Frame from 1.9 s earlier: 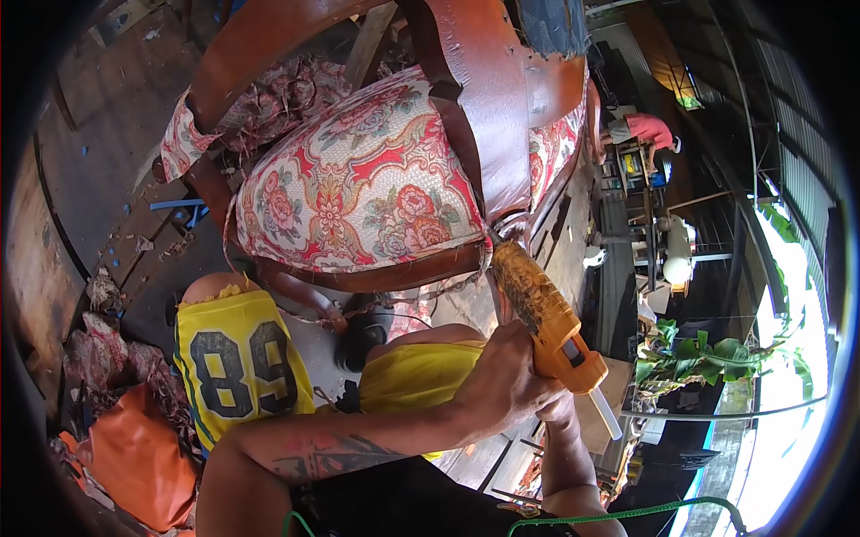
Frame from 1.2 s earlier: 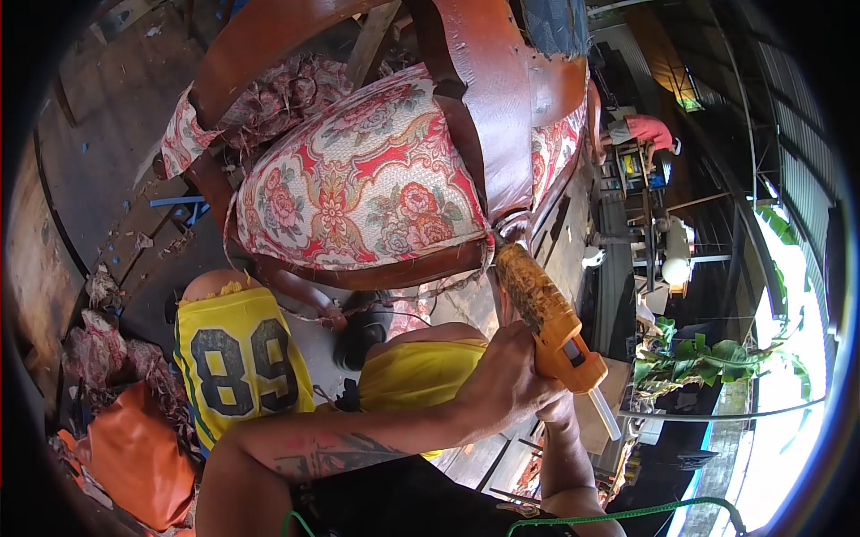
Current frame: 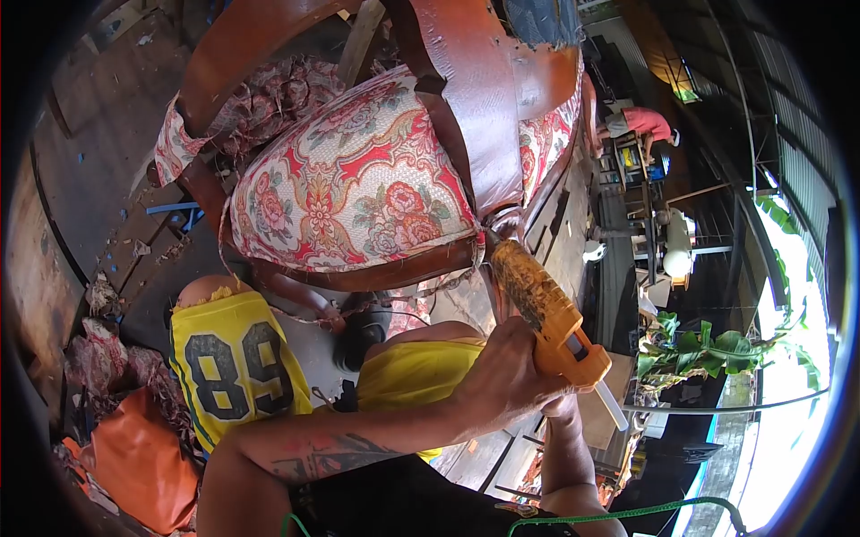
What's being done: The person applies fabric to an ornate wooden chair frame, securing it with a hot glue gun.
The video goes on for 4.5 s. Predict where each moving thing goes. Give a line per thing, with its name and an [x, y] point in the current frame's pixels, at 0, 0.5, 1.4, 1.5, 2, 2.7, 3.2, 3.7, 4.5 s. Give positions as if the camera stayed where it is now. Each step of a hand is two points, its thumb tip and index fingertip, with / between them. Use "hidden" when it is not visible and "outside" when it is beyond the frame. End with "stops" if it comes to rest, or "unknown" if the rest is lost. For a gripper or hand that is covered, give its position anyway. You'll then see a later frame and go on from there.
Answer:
orange hot glue gun: [548, 315] [556, 318] [582, 322] [596, 326] [578, 348] [572, 436] [431, 309] [439, 321] [439, 321]
floral fabric piping cord: [469, 271] [469, 271] [472, 252] [473, 253] [453, 251] [410, 259] [408, 247] [404, 265] [478, 268]
left hand: [566, 378]/[546, 342] [506, 338]/[502, 308] [483, 268]/[475, 264] [481, 266]/[477, 263] [462, 269]/[459, 269] [425, 299]/[410, 273] [423, 295]/[417, 274] [432, 328]/[428, 306] [487, 289]/[539, 281]
right hand: [518, 389]/[525, 346] [517, 370]/[519, 356] [538, 370]/[526, 351] [560, 374]/[543, 348] [558, 351]/[553, 339] [577, 422]/[577, 413] [402, 321]/[423, 313] [506, 336]/[507, 335] [487, 311]/[484, 289]

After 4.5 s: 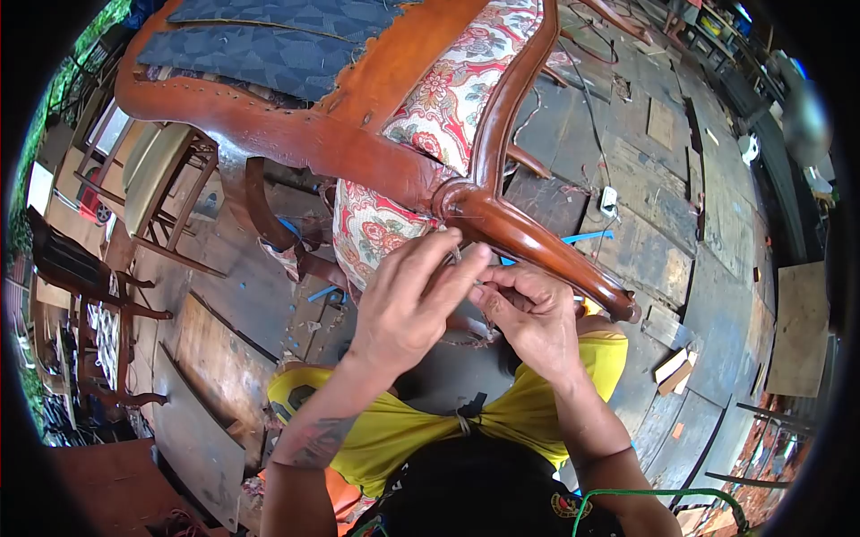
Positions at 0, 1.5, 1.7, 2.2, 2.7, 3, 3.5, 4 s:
floral fabric piping cord: [456, 252] [428, 220] [435, 217] [425, 225] [424, 180] [438, 211] stops
left hand: [443, 272]/[475, 243] [428, 249]/[426, 228] [425, 247]/[424, 225] [497, 287]/[469, 243] [421, 184]/[417, 174] [441, 156]/[428, 141] [447, 180]/[452, 153] [432, 173]/[444, 158]
right hand: [472, 289]/[474, 269] [453, 216]/[433, 202] [451, 216]/[434, 196] [451, 216]/[447, 197] [450, 248]/[458, 246] [422, 239]/[435, 240] [424, 229]/[438, 230] [428, 229]/[437, 231]

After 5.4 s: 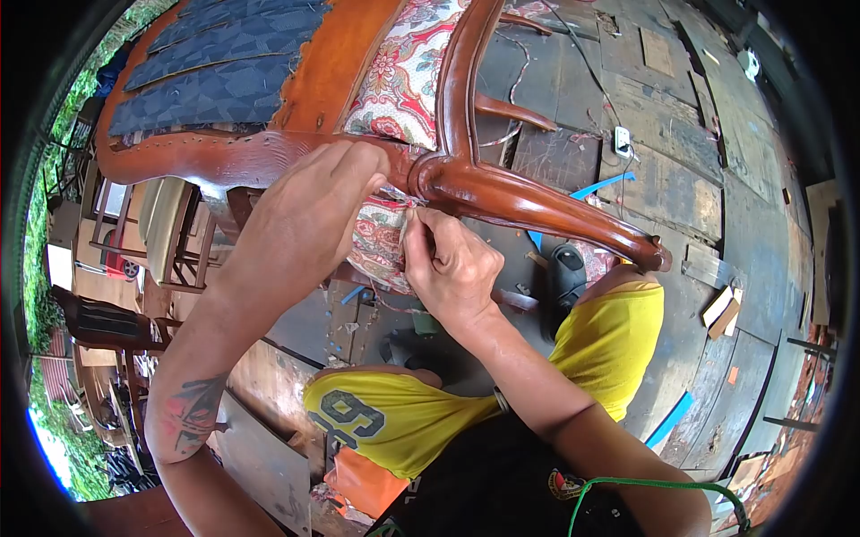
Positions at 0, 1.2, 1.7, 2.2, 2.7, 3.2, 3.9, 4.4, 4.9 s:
floral fabric piping cord: [404, 200] [411, 201] [411, 203] [407, 208] [401, 218] [395, 211] [394, 206] stops
left hand: [370, 187]/[370, 175] [360, 213]/[395, 183] [361, 211]/[395, 177] [372, 218]/[384, 202] [375, 235]/[375, 223] [367, 217]/[364, 217] [367, 206]/[360, 199] [364, 210]/[359, 204] [359, 211]/[354, 202]

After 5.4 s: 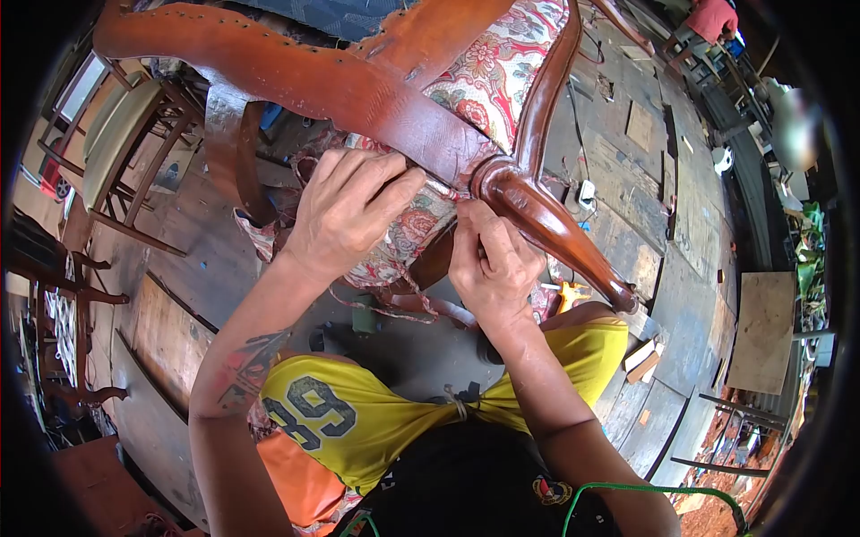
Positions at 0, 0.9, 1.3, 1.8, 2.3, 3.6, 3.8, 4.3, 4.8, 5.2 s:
floral fabric piping cord: [445, 191] [442, 189] [442, 190] [442, 188] [443, 188] [457, 196] stops
left hand: [392, 191]/[417, 171] [398, 197]/[424, 182] [399, 203]/[423, 183] [392, 198]/[424, 178] [391, 190]/[423, 178] [444, 192]/[434, 185] stops
right hand: [468, 218]/[465, 200] [468, 220]/[456, 202] [462, 226]/[454, 198] [468, 218]/[456, 197] [466, 214]/[462, 195] [461, 208]/[474, 207] [462, 209]/[474, 209] [460, 209]/[473, 204] [498, 213]/[507, 205] [476, 199]/[478, 196]

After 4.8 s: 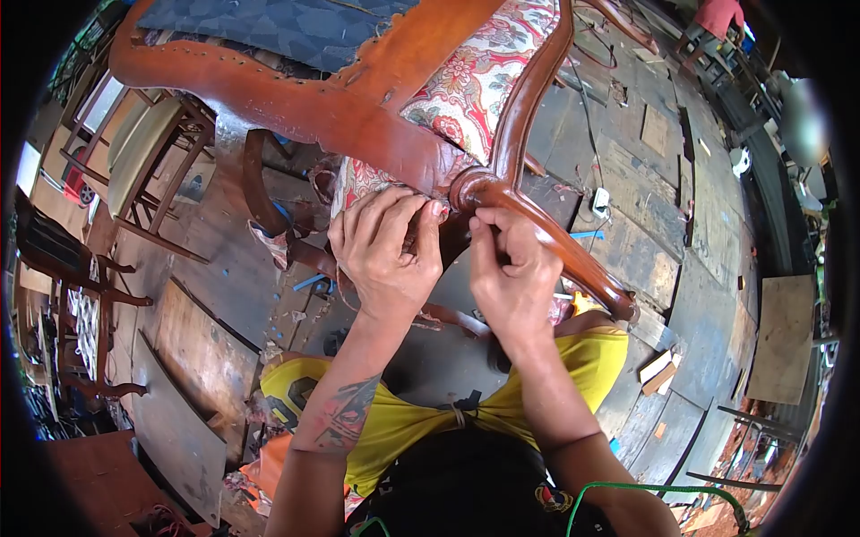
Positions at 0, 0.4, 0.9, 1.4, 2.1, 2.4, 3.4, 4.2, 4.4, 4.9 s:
floral fabric piping cord: [441, 211] [440, 206] [435, 207] [424, 204] [431, 207] [433, 207] [442, 206] [426, 202] [418, 201] [419, 203]
left hand: [429, 206]/[421, 201] [426, 204]/[417, 199] [412, 212]/[413, 199] [401, 194]/[394, 182] [416, 201]/[396, 186] [417, 203]/[397, 187] [424, 204]/[398, 186] [395, 197]/[393, 183] [391, 195]/[389, 183] [402, 208]/[405, 196]
right hand: [477, 222]/[484, 215] [454, 209]/[458, 206] [453, 209]/[453, 206] [452, 215]/[450, 208] [456, 217]/[449, 207] [453, 217]/[449, 207] [462, 207]/[465, 205] [458, 211]/[452, 205] [461, 218]/[436, 201] [468, 219]/[438, 204]

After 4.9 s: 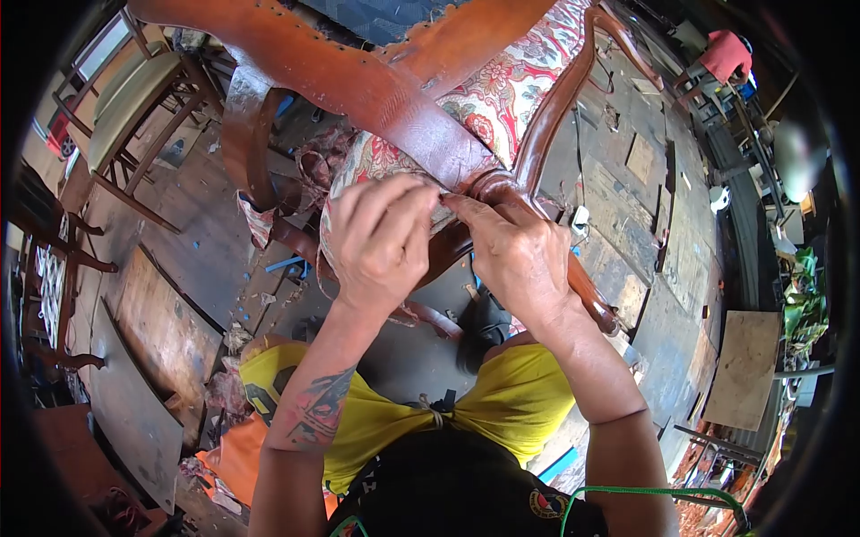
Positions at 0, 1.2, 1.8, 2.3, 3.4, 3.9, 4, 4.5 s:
floral fabric piping cord: [439, 196] [457, 204] [456, 203] [456, 202] [456, 207] [447, 222] [444, 223] [448, 217]
left hand: [421, 199]/[430, 187] [439, 216]/[457, 207] [436, 219]/[464, 208] [437, 220]/[457, 204] [437, 216]/[426, 197] [460, 275]/[460, 242] [459, 282]/[458, 239] [463, 267]/[458, 221]
right hand: [483, 220]/[456, 200] [466, 252]/[480, 265] [491, 241]/[498, 244] [508, 194]/[515, 182] [482, 204]/[486, 193] [472, 206]/[482, 196] [473, 206]/[484, 196] [465, 208]/[478, 192]

